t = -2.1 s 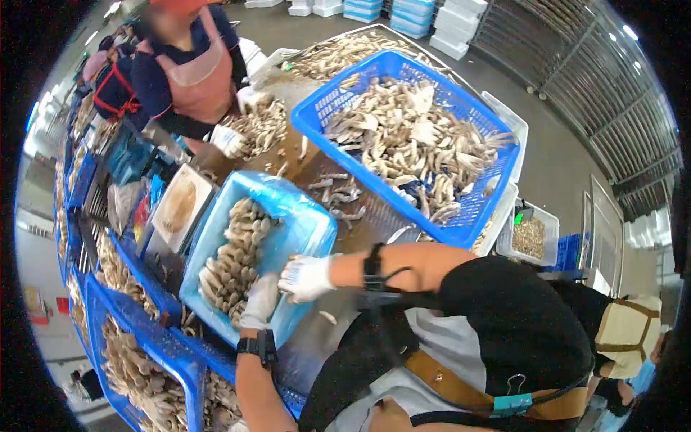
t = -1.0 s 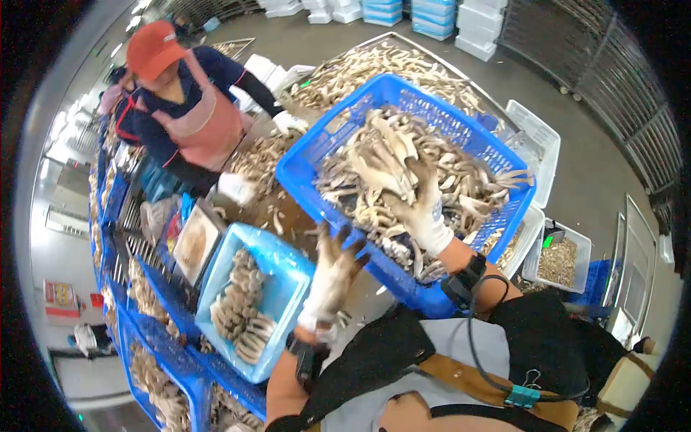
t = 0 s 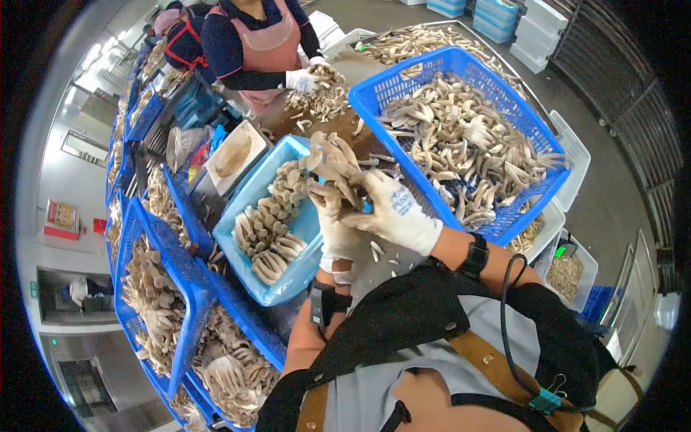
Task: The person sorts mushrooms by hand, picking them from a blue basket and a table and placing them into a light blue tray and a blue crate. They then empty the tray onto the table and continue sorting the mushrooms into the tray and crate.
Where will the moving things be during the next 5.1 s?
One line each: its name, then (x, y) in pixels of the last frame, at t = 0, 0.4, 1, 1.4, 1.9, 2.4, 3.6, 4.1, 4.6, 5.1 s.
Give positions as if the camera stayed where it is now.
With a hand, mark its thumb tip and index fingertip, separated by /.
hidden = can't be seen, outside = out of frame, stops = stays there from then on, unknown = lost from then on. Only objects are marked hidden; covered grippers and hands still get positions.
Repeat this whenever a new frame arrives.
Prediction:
large oyster mushroom cluster: (335, 165) (328, 167) (309, 173) (304, 180) (307, 186) (310, 182) (373, 170) (369, 179) (286, 228) (282, 236)
left hand: (318, 189)/(328, 169) (312, 187)/(330, 166) (275, 193)/(301, 157) (280, 205)/(302, 164) (279, 207)/(303, 172) (297, 203)/(297, 173) (371, 232)/(355, 206) (380, 242)/(376, 229) (264, 261)/(261, 251) (271, 244)/(267, 229)
right hand: (353, 211)/(353, 183) (355, 208)/(353, 191) (344, 215)/(336, 206) (330, 212)/(319, 190) (339, 211)/(329, 172) (354, 223)/(352, 163) (393, 174)/(372, 151) (367, 191)/(363, 160) (296, 239)/(286, 205) (295, 248)/(286, 229)

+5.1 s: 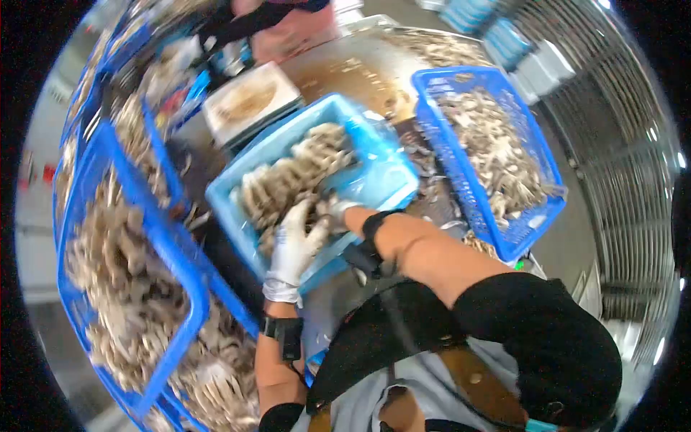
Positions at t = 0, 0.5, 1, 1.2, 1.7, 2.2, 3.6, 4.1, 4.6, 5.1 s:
fan-shaped white-based mushroom cluster: (501, 157) (501, 157) (504, 143) (518, 142) (535, 153) (487, 178) (417, 200) (416, 208) (408, 198) (433, 197)
left hand: (328, 219)/(316, 199) (359, 217)/(357, 211) (361, 210)/(362, 198) (399, 189)/(397, 171) (533, 171)/(518, 169) (484, 189)/(467, 162) (438, 216)/(427, 184) (422, 222)/(423, 194) (408, 215)/(417, 187) (420, 209)/(420, 184)
right hand: (326, 227)/(313, 201) (410, 248)/(403, 221) (495, 154)/(494, 149) (512, 154)/(512, 147) (527, 176)/(551, 161) (497, 205)/(496, 168) (449, 211)/(444, 193) (448, 213)/(440, 195) (458, 196)/(461, 174) (451, 226)/(452, 215)

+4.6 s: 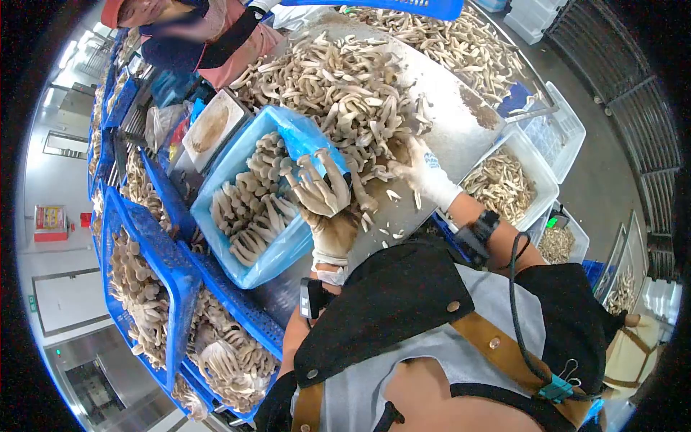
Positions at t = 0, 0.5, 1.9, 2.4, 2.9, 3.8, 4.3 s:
fan-shaped white-based mushroom cluster: (318, 186) (334, 181) (320, 167) (314, 164) (319, 160) (333, 185) (247, 207)
left hand: (331, 201)/(326, 173) (312, 199)/(331, 168) (300, 185)/(326, 158) (283, 187)/(300, 153) (293, 177)/(304, 144) (322, 195)/(334, 170) (257, 209)/(277, 188)
right hand: (390, 167)/(394, 141) (360, 206)/(366, 193) (372, 195)/(364, 168) (366, 203)/(359, 193) (350, 197)/(345, 191) (356, 222)/(343, 140) (284, 214)/(272, 173)

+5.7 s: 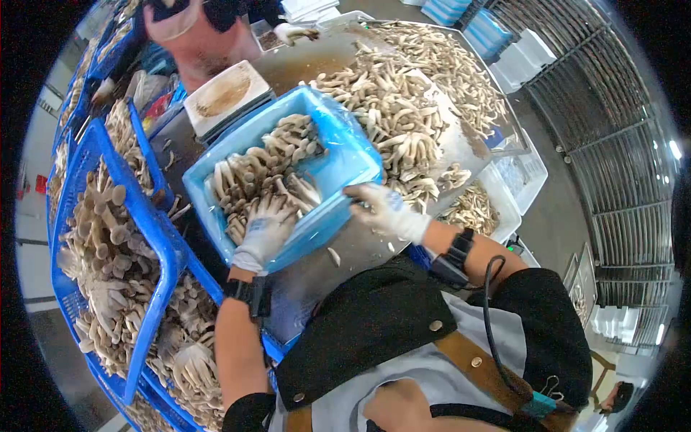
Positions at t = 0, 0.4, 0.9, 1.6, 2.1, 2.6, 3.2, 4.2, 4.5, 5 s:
fan-shaped white-based mushroom cluster: (294, 194) (304, 190) (318, 223) stops
curved-stem mushroom cluster: hidden (414, 151) (414, 151) (424, 163) (425, 122) (432, 128) (442, 133) (428, 158) (422, 146) (419, 139)
left hand: (292, 222)/(291, 206) (327, 215)/(317, 188) (351, 229)/(341, 214) (385, 234)/(363, 210) (440, 140)/(429, 130) (431, 132)/(428, 129) (439, 139)/(436, 132) (440, 169)/(420, 154) (414, 145)/(412, 138) (414, 138)/(410, 131)
right hand: (354, 205)/(347, 185) (419, 140)/(420, 137) (422, 140)/(415, 144) (430, 154)/(414, 151) (447, 137)/(431, 136) (452, 139)/(447, 134) (458, 160)/(449, 131) (442, 135)/(431, 135) (451, 113)/(444, 104) (442, 175)/(427, 153)

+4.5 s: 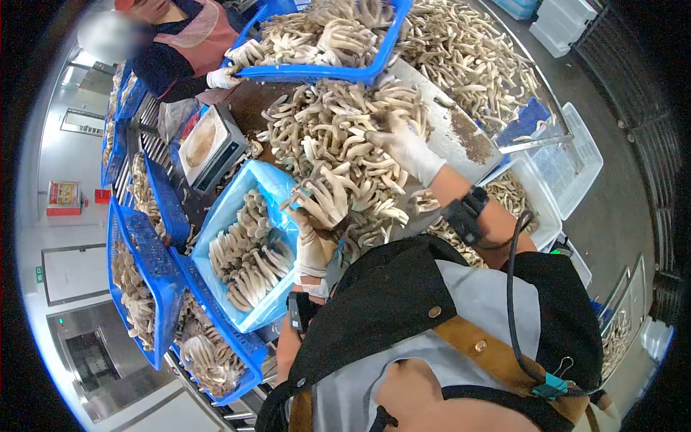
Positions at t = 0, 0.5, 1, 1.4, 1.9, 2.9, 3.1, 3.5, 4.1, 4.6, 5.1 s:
curved-stem mushroom cluster: (322, 199) (321, 189) (347, 187) (349, 174) (361, 174) (357, 199) (324, 208) (258, 253) (240, 278) (265, 261) (271, 253)
left hand: (293, 211)/(317, 188) (297, 200)/(313, 179) (356, 207)/(336, 176) (362, 206)/(345, 183) (365, 212)/(357, 185) (386, 227)/(337, 186) (352, 231)/(320, 202) (264, 272)/(264, 243) (228, 294)/(224, 275) (284, 274)/(283, 269) (285, 267)/(289, 252)
right hand: (361, 144)/(365, 125) (361, 224)/(343, 198) (358, 184)/(344, 180) (356, 181)/(345, 171) (362, 177)/(351, 168) (358, 218)/(349, 194) (334, 233)/(334, 195) (274, 277)/(257, 234) (267, 291)/(253, 262) (313, 251)/(315, 230) (384, 173)/(383, 159)

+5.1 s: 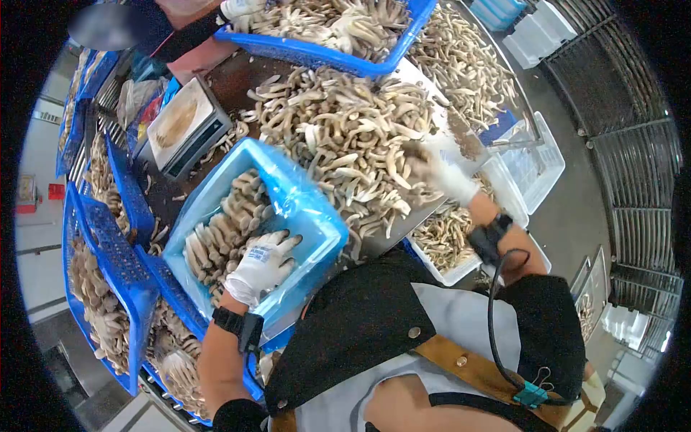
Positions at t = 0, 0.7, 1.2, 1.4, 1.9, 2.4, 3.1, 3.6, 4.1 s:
curved-stem mushroom cluster: (275, 246) (286, 233) (291, 244) (291, 244) (291, 244) hidden hidden hidden hidden
small mushroom bunch: hidden (405, 70) (406, 152) (392, 154) (370, 162) (380, 172) (392, 187) (246, 263) (216, 322)
left hand: (293, 261)/(296, 244) (303, 235)/(299, 226) (379, 143)/(405, 145) (380, 155)/(385, 146) (390, 175)/(373, 154) (399, 177)/(369, 162) (402, 203)/(374, 167) (270, 277)/(239, 264) (208, 322)/(194, 316)
right hand: (409, 161)/(405, 147) (412, 78)/(408, 72) (413, 163)/(401, 141) (421, 180)/(408, 165) (380, 174)/(369, 147) (385, 156)/(377, 156) (400, 183)/(384, 166) (255, 283)/(235, 266) (229, 332)/(221, 312)

